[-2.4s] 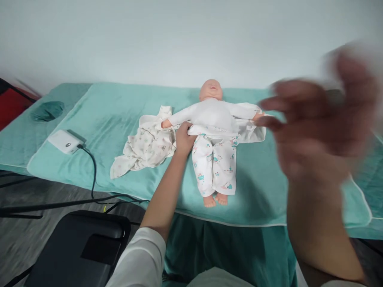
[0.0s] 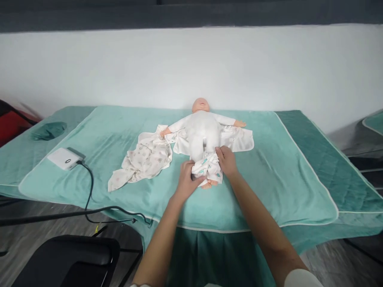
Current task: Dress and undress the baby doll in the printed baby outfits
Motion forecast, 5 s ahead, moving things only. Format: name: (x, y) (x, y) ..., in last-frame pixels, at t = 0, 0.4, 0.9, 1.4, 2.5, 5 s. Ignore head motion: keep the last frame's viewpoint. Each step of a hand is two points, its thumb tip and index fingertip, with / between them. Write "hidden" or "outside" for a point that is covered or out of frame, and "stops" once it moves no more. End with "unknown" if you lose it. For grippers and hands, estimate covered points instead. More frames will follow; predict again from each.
baby doll: (203, 130) (203, 130) (203, 130) (203, 130) (203, 130) (128, 127)
teal-print baby pants: (207, 168) (207, 167) (206, 168) (212, 181) (171, 174) (180, 173)
left hand: (206, 178)/(199, 168) (208, 179)/(200, 161) (205, 176)/(197, 163) (189, 190)/(197, 176) (155, 166)/(145, 149) unknown
right hand: (217, 147)/(221, 157) (218, 155)/(222, 165) (210, 176)/(216, 167) (233, 190)/(222, 180) (172, 150)/(176, 152) (139, 109)/(147, 115)

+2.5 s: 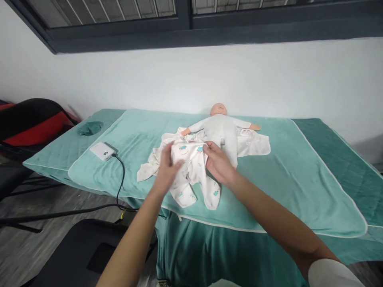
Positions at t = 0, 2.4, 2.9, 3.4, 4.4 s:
baby doll: (220, 130) (156, 128) (159, 129) stops
teal-print baby pants: (193, 169) (198, 170) (198, 170) (209, 184) hidden
white baby top with teal print: (252, 143) (252, 143) (252, 143) (237, 155) hidden
right hand: (202, 145)/(202, 148) (165, 112)/(169, 118) (211, 134)/(218, 136) (211, 161)/(217, 164) (206, 187)/(205, 184)

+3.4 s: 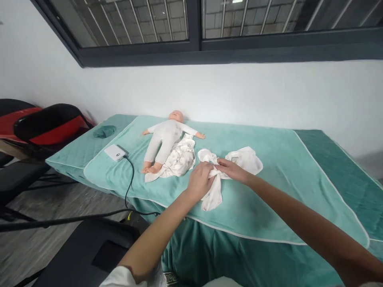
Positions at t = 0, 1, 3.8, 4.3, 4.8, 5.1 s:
teal-print baby pants: (211, 187) hidden outside outside outside (90, 275)
white baby top with teal print: (239, 162) hidden outside outside outside (73, 262)
white power bank with cable: (115, 152) (115, 152) hidden hidden outside outside
right hand: (214, 166)/(220, 169) (209, 190)/(208, 188) (210, 201)/(208, 198) stops

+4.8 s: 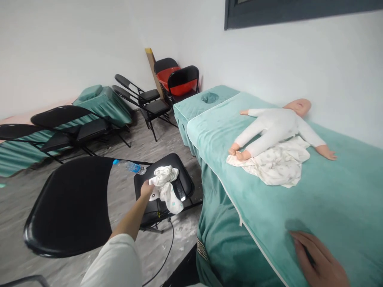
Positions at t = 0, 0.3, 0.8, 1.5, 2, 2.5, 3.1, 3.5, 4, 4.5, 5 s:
teal-print baby pants: (168, 190) (169, 189) (158, 174) (174, 183) (189, 179) stops
white baby top with teal print: (163, 175) (165, 174) (151, 166) (171, 175) (172, 171) (172, 171) (172, 171) hidden hidden hidden hidden
cream printed baby top: (281, 163) (281, 163) (281, 163) (281, 163) (281, 163) (285, 158) outside outside hidden outside hidden
cream printed baby pants: (244, 163) (244, 163) (244, 163) (244, 163) (244, 163) (244, 163) (291, 193) (305, 204) outside stops
left hand: (153, 182)/(151, 179) (169, 179)/(161, 173) (151, 175)/(147, 168) (178, 194)/(177, 186) (202, 154)/(200, 150) (279, 184)/(284, 167) (317, 233)/(337, 228) (325, 230)/(339, 232) outside outside outside
right hand: (296, 245)/(292, 235) (295, 246)/(290, 235) (294, 245)/(287, 234) (297, 243)/(286, 233) (305, 224)/(296, 217) (290, 152)/(295, 151) outside unknown

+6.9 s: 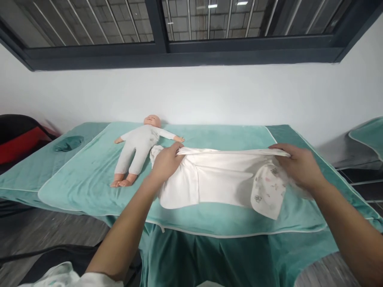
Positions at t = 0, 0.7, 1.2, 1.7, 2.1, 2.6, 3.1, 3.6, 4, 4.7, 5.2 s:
cream printed baby top: (224, 177) (219, 167) (220, 167) (222, 167) (220, 168) (222, 167) (223, 167) (220, 163) (219, 155) (213, 154) (215, 153)
left hand: (181, 153)/(183, 149) (208, 158)/(205, 154) (206, 158)/(207, 158) (207, 158)/(207, 154) (208, 158)/(209, 155) (208, 158)/(209, 155) (208, 158)/(208, 153) (206, 144)/(205, 145) (216, 142)/(218, 136) (223, 155)/(228, 152) (228, 151)/(226, 147)
right hand: (277, 155)/(270, 150) (237, 162)/(236, 160) (264, 168)/(268, 169) (270, 150)/(272, 143) (255, 151)/(261, 149) (265, 143)/(265, 143) (266, 145)/(266, 141) (264, 142)/(266, 137) (255, 145)/(257, 137) (254, 137)/(256, 138) (261, 136)/(262, 135)

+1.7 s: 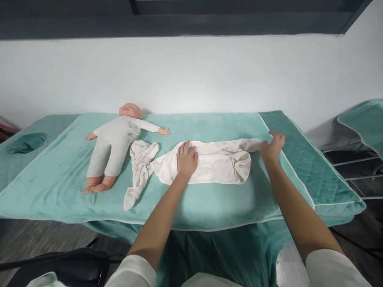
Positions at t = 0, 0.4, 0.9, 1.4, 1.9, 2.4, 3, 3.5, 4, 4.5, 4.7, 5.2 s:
cream printed baby top: (212, 162) (211, 163) (213, 161) (213, 161) (211, 156) (209, 148) (203, 147) (205, 147) (204, 147) (207, 144) (207, 144) (210, 143)
left hand: (196, 153)/(196, 147) (197, 152)/(198, 149) (197, 152)/(198, 148) (197, 152)/(198, 147) (195, 137)/(194, 137) (206, 133)/(208, 127) (214, 147)/(220, 144) (219, 143)/(216, 139) (220, 144)/(221, 135) (223, 138)/(222, 135) (225, 135)/(223, 132) (242, 153)/(245, 152)
right hand: (264, 141)/(265, 133) (248, 142)/(254, 139) (258, 133)/(258, 133) (259, 135)/(259, 130) (258, 131)/(259, 126) (248, 135)/(250, 126) (247, 126)/(249, 127) (254, 125)/(255, 124) (249, 128)/(250, 124) (223, 146)/(224, 143) (230, 140)/(230, 139) (233, 136)/(230, 129)

